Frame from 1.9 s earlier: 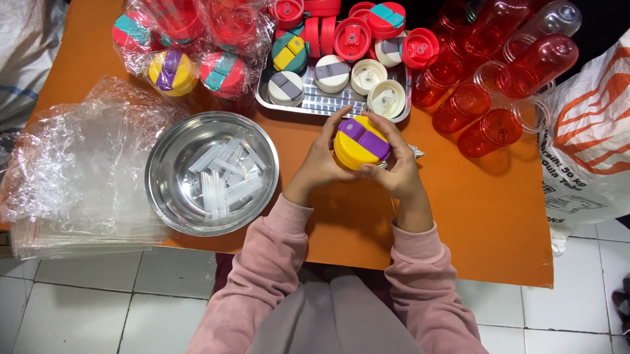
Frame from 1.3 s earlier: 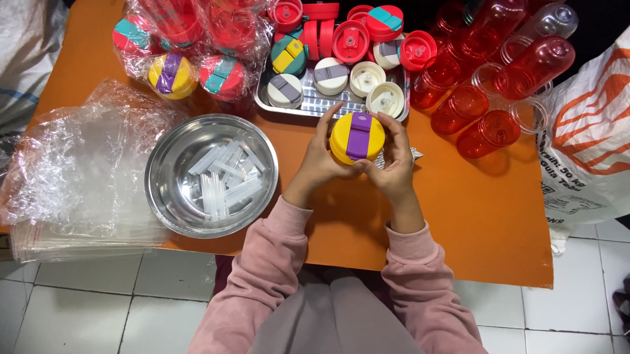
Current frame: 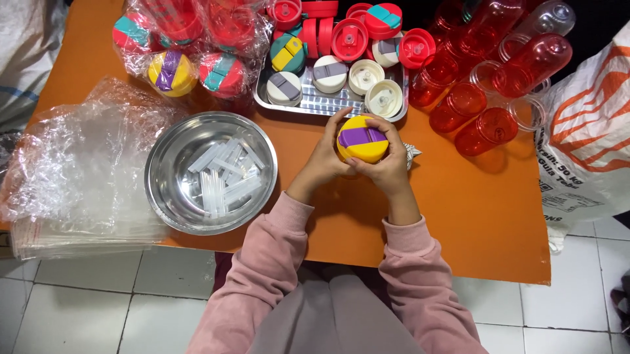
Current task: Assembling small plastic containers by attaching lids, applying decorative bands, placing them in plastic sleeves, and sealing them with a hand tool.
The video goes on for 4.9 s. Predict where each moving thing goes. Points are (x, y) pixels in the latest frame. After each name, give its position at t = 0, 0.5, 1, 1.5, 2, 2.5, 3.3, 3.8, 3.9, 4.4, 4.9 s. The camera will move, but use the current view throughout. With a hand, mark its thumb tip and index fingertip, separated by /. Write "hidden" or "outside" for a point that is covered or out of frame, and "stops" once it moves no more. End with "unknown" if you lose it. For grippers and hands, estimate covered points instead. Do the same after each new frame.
yellow bottle with yellow and purple lid: (362, 141) (360, 142) (354, 152) stops
clear plastic sleeve: hidden hidden hidden hidden hidden hidden (74, 206) (83, 191) (80, 188) (85, 197) (142, 173)
left hand: (366, 171)/(351, 108) (367, 171)/(357, 118) (348, 185)/(347, 127) (293, 183)/(271, 146) (135, 195)/(103, 185) (95, 200)/(98, 194) (59, 225)/(85, 219) (59, 227)/(87, 228) (59, 226)/(85, 228) (30, 248)/(62, 247) (144, 223)/(148, 225)
right hand: (344, 160)/(367, 122) (343, 169)/(375, 114) (340, 185)/(358, 127) (339, 159)/(364, 123) (173, 215)/(163, 195) (140, 213)/(130, 194) (124, 199)/(97, 177) (125, 194)/(122, 183) (129, 185)/(127, 180) (139, 178)/(122, 170) (176, 136)/(157, 111)

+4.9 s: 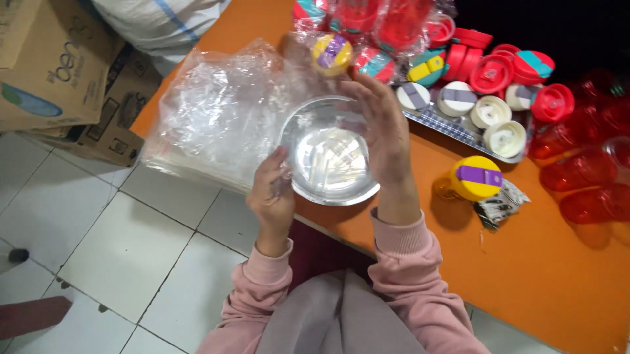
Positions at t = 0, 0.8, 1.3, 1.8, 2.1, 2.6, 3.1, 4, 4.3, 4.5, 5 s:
clear plastic sleeve: (320, 123) (477, 190) (472, 204) (462, 216) (456, 222) (483, 196) (464, 172) (440, 172) (438, 169) (438, 166) (440, 164)
left hand: (290, 167)/(293, 170) (443, 242)/(432, 208) (442, 194)/(439, 171) (437, 184)/(435, 189) (444, 191)/(442, 183) (469, 250)/(464, 164) (457, 182)/(452, 142) (441, 189)/(422, 142) (440, 188)/(420, 141) stops
right hand: (386, 100)/(359, 75) (543, 186)/(532, 183) (530, 203)/(516, 202) (525, 206)/(516, 200) (517, 216)/(508, 210) (517, 196)/(518, 187) (481, 191)/(492, 170) (535, 192)/(526, 164) (503, 198)/(520, 161) (469, 207)/(491, 160) (452, 203)/(485, 162)

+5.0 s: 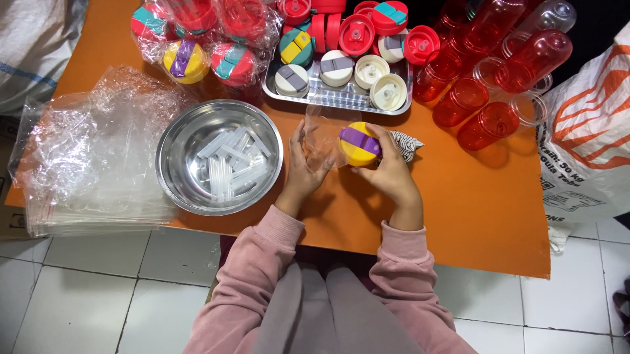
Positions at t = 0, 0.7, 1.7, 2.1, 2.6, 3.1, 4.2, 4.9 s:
yellow bottle with yellow and purple lid: (359, 145) (408, 139) (358, 155) (347, 158) (360, 135) (364, 118) (356, 133) (358, 130)
clear plastic sleeve: (326, 140) (332, 147) (321, 148) (318, 153) (345, 142) (356, 122) (352, 134) (355, 133)
left hand: (336, 158)/(302, 121) (333, 158)/(306, 125) (346, 169)/(319, 132) (348, 174)/(321, 138) (368, 175)/(353, 116) (350, 136)/(342, 93) (327, 105)/(330, 110) (360, 154)/(343, 111)
right hand: (351, 172)/(365, 124) (399, 166)/(468, 116) (346, 187)/(388, 129) (327, 192)/(366, 130) (354, 161)/(381, 111) (353, 136)/(382, 103) (338, 154)/(365, 118) (349, 153)/(372, 109)

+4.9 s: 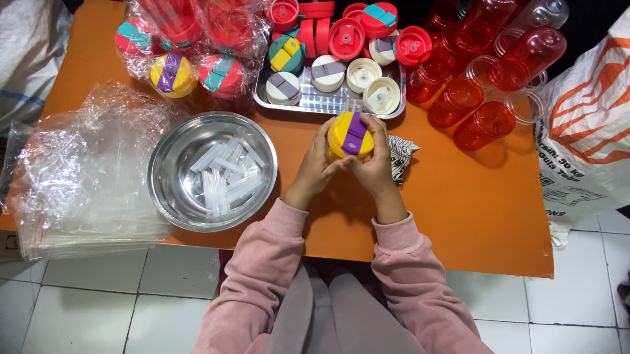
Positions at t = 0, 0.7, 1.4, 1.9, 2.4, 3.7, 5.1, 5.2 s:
yellow bottle with yellow and purple lid: (349, 138) (330, 140) (329, 143) (330, 145) (324, 150) (327, 146) (347, 147) (358, 141)
clear plastic sleeve: (348, 141) (331, 148) (330, 141) (330, 145) (325, 150) (326, 142) (347, 145) (360, 139)
left hand: (353, 162)/(334, 118) (313, 137)/(319, 114) (300, 140)/(313, 115) (309, 137)/(321, 120) (290, 140)/(318, 130) (311, 136)/(318, 134) (308, 150)/(320, 109) (322, 140)/(326, 114)
right hand: (341, 162)/(363, 115) (329, 158)/(352, 115) (324, 165)/(348, 114) (326, 162)/(345, 118) (324, 167)/(332, 134) (352, 151)/(358, 119) (339, 171)/(356, 129) (359, 157)/(378, 120)

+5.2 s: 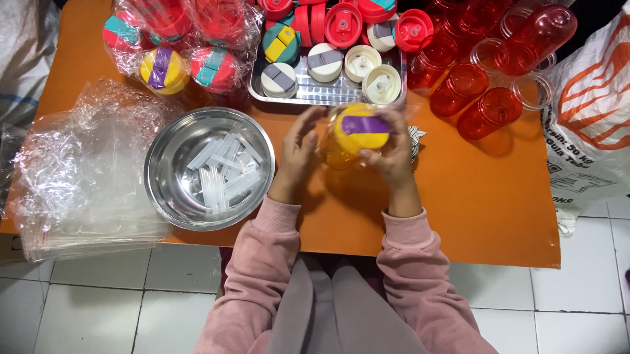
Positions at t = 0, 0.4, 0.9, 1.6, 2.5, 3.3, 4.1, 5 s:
yellow bottle with yellow and purple lid: (355, 134) (378, 128) (382, 128) (385, 129) (337, 143) (346, 132) (342, 151) (346, 153)
clear plastic sleeve: (357, 132) (387, 118) (390, 118) (392, 119) (337, 139) (350, 131) (342, 148) (347, 146)
left hand: (317, 135)/(321, 107) (339, 149)/(333, 127) (338, 149)/(338, 136) (327, 134)/(330, 126) (304, 132)/(306, 136) (339, 151)/(341, 149) (330, 146)/(322, 124) (322, 139)/(324, 153)
right hand: (356, 151)/(376, 111) (388, 141)/(409, 101) (395, 140)/(413, 99) (393, 139)/(414, 99) (341, 162)/(364, 101) (368, 127)/(359, 126) (369, 133)/(362, 132) (388, 123)/(380, 134)

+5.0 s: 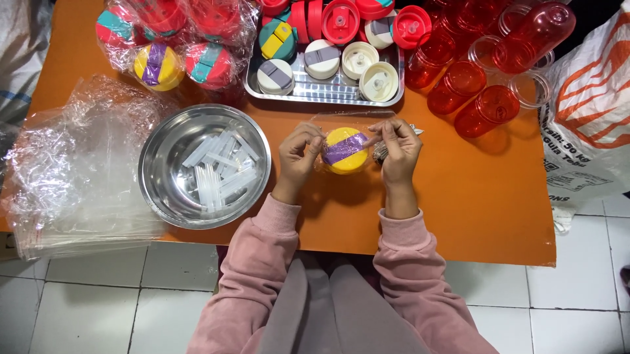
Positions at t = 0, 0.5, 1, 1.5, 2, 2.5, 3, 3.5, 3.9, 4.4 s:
yellow bottle with yellow and purple lid: (345, 151) (346, 152) (343, 152) (342, 148) (341, 147) (342, 148) (342, 148) (337, 151) (337, 154) (333, 160)
clear plastic sleeve: (345, 145) (346, 147) (346, 143) (343, 141) (342, 143) (342, 143) (344, 146) (339, 149) (336, 152) (333, 160)
left hand: (321, 137)/(322, 152) (321, 135)/(319, 149) (318, 128)/(312, 149) (314, 122)/(310, 142) (312, 130)/(308, 145) (315, 130)/(312, 147) (315, 125)/(314, 147) (311, 121)/(308, 141) (297, 136)/(306, 127) (335, 185)/(307, 140)
right hand: (387, 121)/(379, 132) (382, 125)/(376, 139) (381, 120)/(374, 133) (377, 121)/(373, 132) (374, 122)/(369, 129) (372, 128)/(368, 132) (375, 123)/(373, 137) (338, 180)/(365, 127) (329, 182)/(360, 137) (331, 180)/(359, 144)

